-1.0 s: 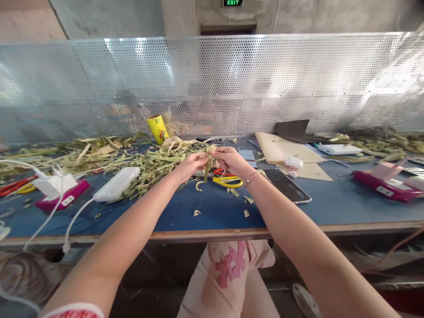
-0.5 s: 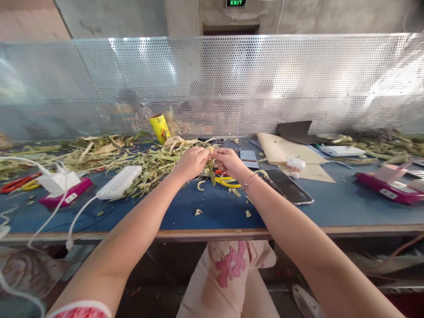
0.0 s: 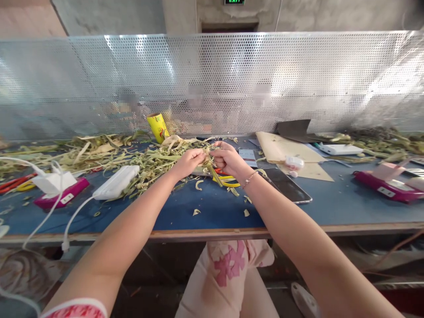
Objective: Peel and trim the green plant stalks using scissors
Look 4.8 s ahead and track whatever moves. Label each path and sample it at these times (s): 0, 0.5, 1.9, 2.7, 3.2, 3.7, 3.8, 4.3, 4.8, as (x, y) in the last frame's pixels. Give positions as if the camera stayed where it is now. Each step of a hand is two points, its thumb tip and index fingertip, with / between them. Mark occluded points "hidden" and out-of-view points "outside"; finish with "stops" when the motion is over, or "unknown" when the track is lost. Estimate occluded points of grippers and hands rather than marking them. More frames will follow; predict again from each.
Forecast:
green plant stalk: (209, 163) (209, 163) (203, 169) (204, 168) (205, 168) (204, 169) (204, 168) (208, 169) (209, 169)
left hand: (207, 154)/(197, 161) (208, 154)/(197, 162) (206, 161)/(204, 162) (211, 163)/(211, 162) (211, 162)/(208, 162) (207, 162)/(207, 160) stops
right hand: (209, 154)/(217, 146) (209, 152)/(218, 147) (210, 164)/(206, 165) (209, 161)/(208, 161) (211, 157)/(209, 157) (209, 160)/(206, 162) (210, 160)/(207, 162) (213, 159)/(208, 163) (210, 163)/(208, 165)

